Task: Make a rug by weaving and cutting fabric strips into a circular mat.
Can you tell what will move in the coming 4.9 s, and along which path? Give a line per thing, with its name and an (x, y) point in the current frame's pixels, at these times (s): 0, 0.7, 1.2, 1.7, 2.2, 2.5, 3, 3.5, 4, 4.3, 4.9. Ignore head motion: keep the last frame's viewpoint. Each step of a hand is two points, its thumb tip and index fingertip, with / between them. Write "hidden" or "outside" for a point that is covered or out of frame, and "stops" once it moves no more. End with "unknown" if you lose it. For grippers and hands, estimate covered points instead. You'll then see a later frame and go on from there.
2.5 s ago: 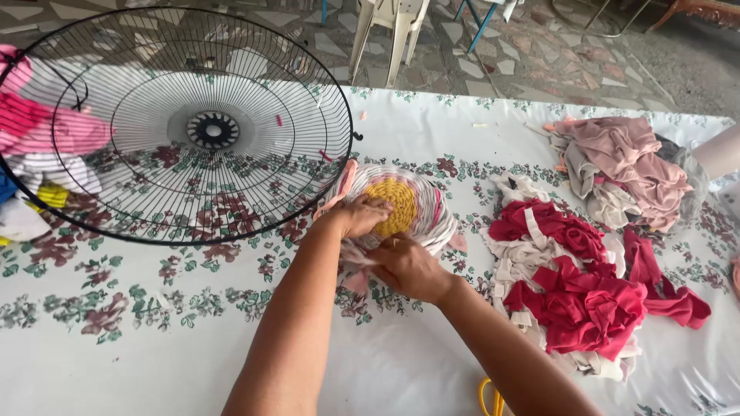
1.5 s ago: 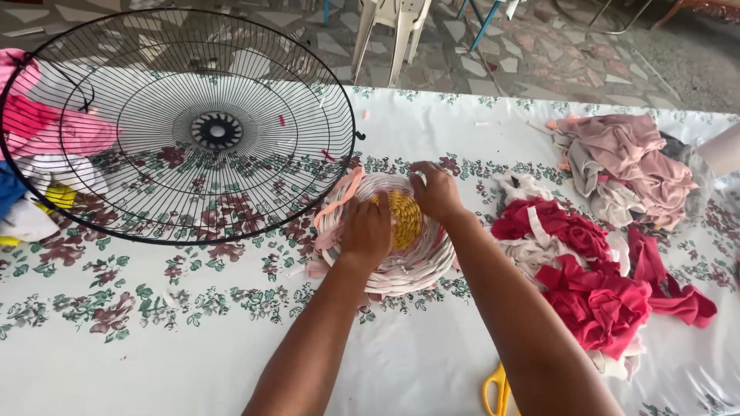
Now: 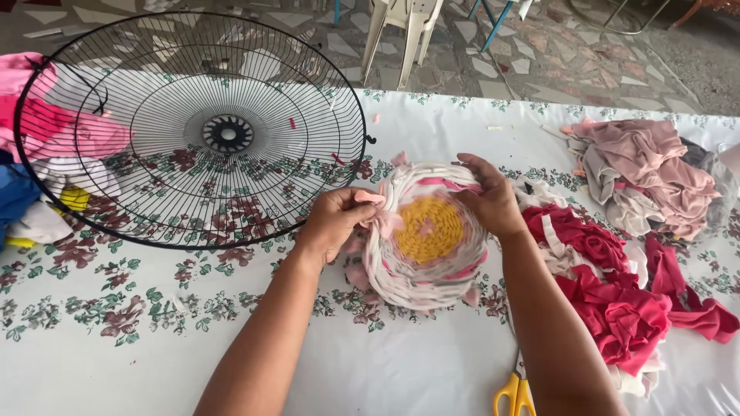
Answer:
round woven fabric mat: (425, 235) (437, 177) (406, 220) (404, 208) (406, 219) (401, 218) (409, 213) (412, 219) stops
yellow-handled scissors: (517, 379) (517, 379) (517, 379) (517, 379) (517, 379) (517, 379) (426, 326) (376, 268) (374, 252) (367, 255) (404, 309)
long peach fabric strip: (368, 199) (388, 185) (358, 197) (348, 202) (352, 204) (352, 204) (352, 204) (352, 204) (352, 204) (352, 204) (336, 223)
left hand: (373, 209)/(376, 195) (380, 177)/(389, 178) (359, 235)/(360, 237) (416, 263)/(414, 263) (442, 329)/(431, 297) (438, 329)/(430, 284) (359, 261)/(360, 257) (358, 240)/(355, 239) (367, 244)/(368, 242) (367, 245)/(370, 241) (347, 268)/(346, 267)
right hand: (453, 196)/(458, 158) (491, 165)/(507, 185) (440, 257)/(459, 255) (437, 245)/(433, 233) (415, 206)/(419, 228) (417, 207)/(419, 227) (448, 233)/(454, 227) (401, 246)/(383, 220) (390, 243)/(378, 230) (380, 245)/(373, 220) (412, 289)/(402, 284)

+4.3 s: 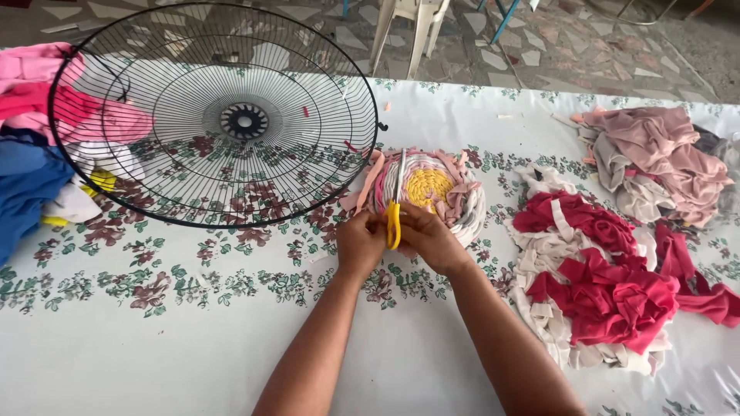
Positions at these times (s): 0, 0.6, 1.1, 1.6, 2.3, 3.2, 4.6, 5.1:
round woven fabric mat: (425, 196) (425, 196) (425, 196) (425, 196) (425, 196) (441, 203) (444, 205) (450, 194)
yellow-handled scissors: (395, 208) (425, 260) (412, 266) (413, 266) (400, 248) (437, 273) (440, 266) (490, 253)
long peach fabric strip: (369, 183) (353, 204) (354, 210) (354, 210) (280, 234) stops
left hand: (383, 226)/(385, 223) (363, 249)/(362, 248) (371, 249)/(373, 246) (368, 249)/(372, 243) (343, 234)/(338, 221) (364, 235)/(369, 229) (329, 240)/(327, 236) (373, 229)/(376, 225)
right hand: (395, 226)/(389, 202) (426, 266)/(416, 264) (404, 264)/(408, 280) (404, 271)/(401, 278) (411, 262)/(403, 231) (416, 276)/(414, 267) (409, 249)/(413, 224) (454, 244)/(453, 229)

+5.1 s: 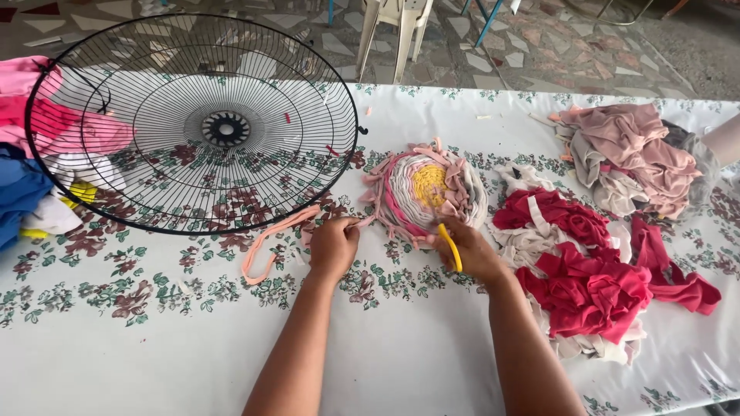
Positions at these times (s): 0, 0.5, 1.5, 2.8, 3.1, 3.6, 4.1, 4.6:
yellow-handled scissors: (446, 240) (394, 253) (389, 260) (429, 239) (427, 237) (431, 241) (444, 247) (389, 265)
left hand: (355, 231)/(359, 226) (356, 236)/(361, 230) (344, 248)/(351, 246) (371, 218)/(378, 210) (379, 222)/(379, 216) (352, 225)/(361, 230) (362, 226)/(362, 224) (344, 234)/(346, 232)
right hand: (433, 242)/(432, 228) (385, 251)/(389, 269) (377, 261)/(383, 271) (417, 240)/(417, 245) (418, 244)/(415, 245) (418, 253)/(415, 244) (431, 257)/(434, 239) (380, 257)/(386, 280)

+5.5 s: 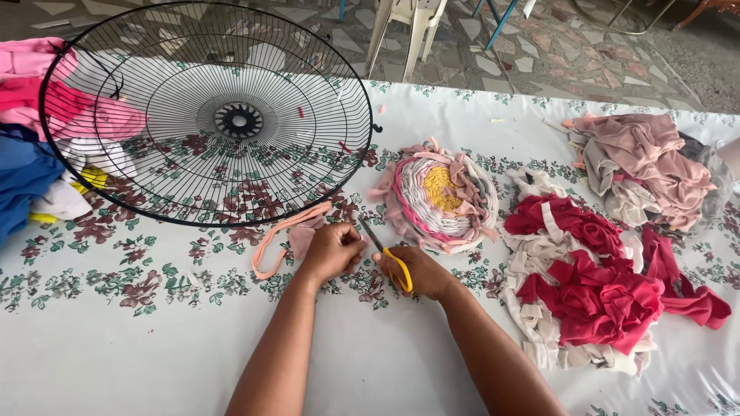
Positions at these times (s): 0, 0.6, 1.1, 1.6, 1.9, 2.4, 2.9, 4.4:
yellow-handled scissors: (388, 257) (420, 257) (419, 260) (405, 256) (405, 261) (422, 252) (414, 259) (398, 259)
small pink fabric scrap: hidden hidden (379, 209) (381, 237) (361, 249) (324, 272) stops
left hand: (360, 247)/(361, 246) (379, 210)/(380, 186) (363, 217)/(365, 214) (370, 248)/(373, 244) (360, 253)/(364, 254) (391, 214)/(375, 224) (356, 227)/(357, 225) (370, 249)/(369, 256)
right hand: (380, 256)/(385, 276) (414, 243)/(410, 263) (409, 253)/(407, 268) (396, 258)/(401, 275) (397, 264)/(404, 280) (421, 240)/(416, 259) (407, 255)/(408, 270) (387, 267)/(393, 281)

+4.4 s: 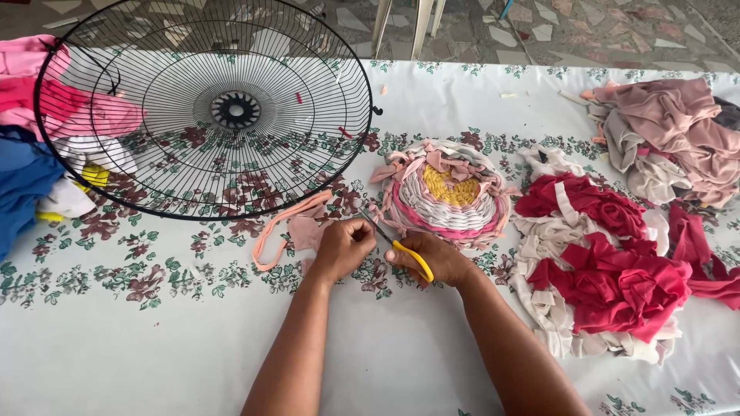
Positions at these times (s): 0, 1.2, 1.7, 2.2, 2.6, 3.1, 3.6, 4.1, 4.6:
yellow-handled scissors: (400, 248) (462, 231) (398, 251) (391, 253) (392, 257) (407, 251) (404, 235) (396, 238) (442, 219)
left hand: (372, 238)/(371, 246) (363, 219)/(367, 216) (359, 230)/(365, 232) (352, 235)/(361, 231) (355, 240)/(366, 236) (348, 229)/(340, 217) (367, 214)/(370, 211) (338, 232)/(334, 237) (397, 206)/(393, 198)
right hand: (388, 257)/(396, 270) (445, 235)/(450, 226) (384, 255)/(392, 270) (380, 259)/(388, 271) (378, 266)/(391, 278) (400, 247)/(397, 265) (407, 223)/(399, 254) (391, 239)/(391, 261) (442, 210)/(424, 217)

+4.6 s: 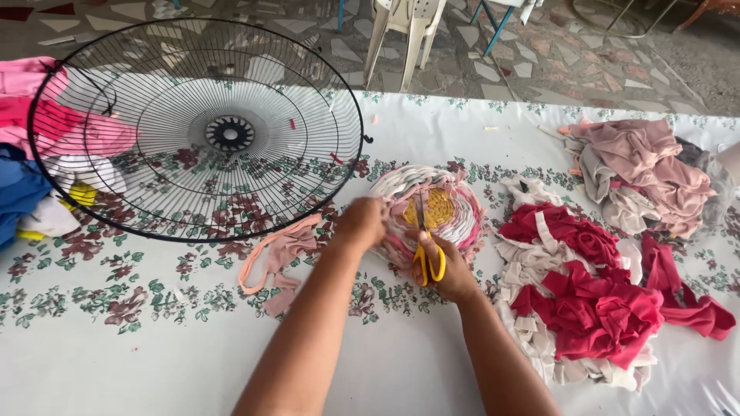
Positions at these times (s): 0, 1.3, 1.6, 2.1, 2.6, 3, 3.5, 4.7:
round woven fabric mat: (427, 218) (403, 219) (404, 214) (405, 219) (407, 220) (400, 199) (396, 205) (404, 205)
yellow-handled scissors: (425, 240) (359, 271) (360, 270) (356, 277) (409, 256) (418, 258) (372, 268) (393, 250)
left hand: (382, 227)/(378, 220) (329, 246)/(328, 260) (330, 250)/(328, 264) (323, 267)/(319, 282) (365, 224)/(369, 218) (345, 232)/(344, 233) (346, 243)/(346, 243) (363, 216)/(383, 193)
right hand: (426, 232)/(409, 239) (351, 274)/(353, 295) (348, 272)/(353, 291) (346, 279)/(355, 296) (405, 258)/(391, 268) (400, 252)/(400, 261) (362, 271)/(367, 292) (387, 258)/(393, 237)

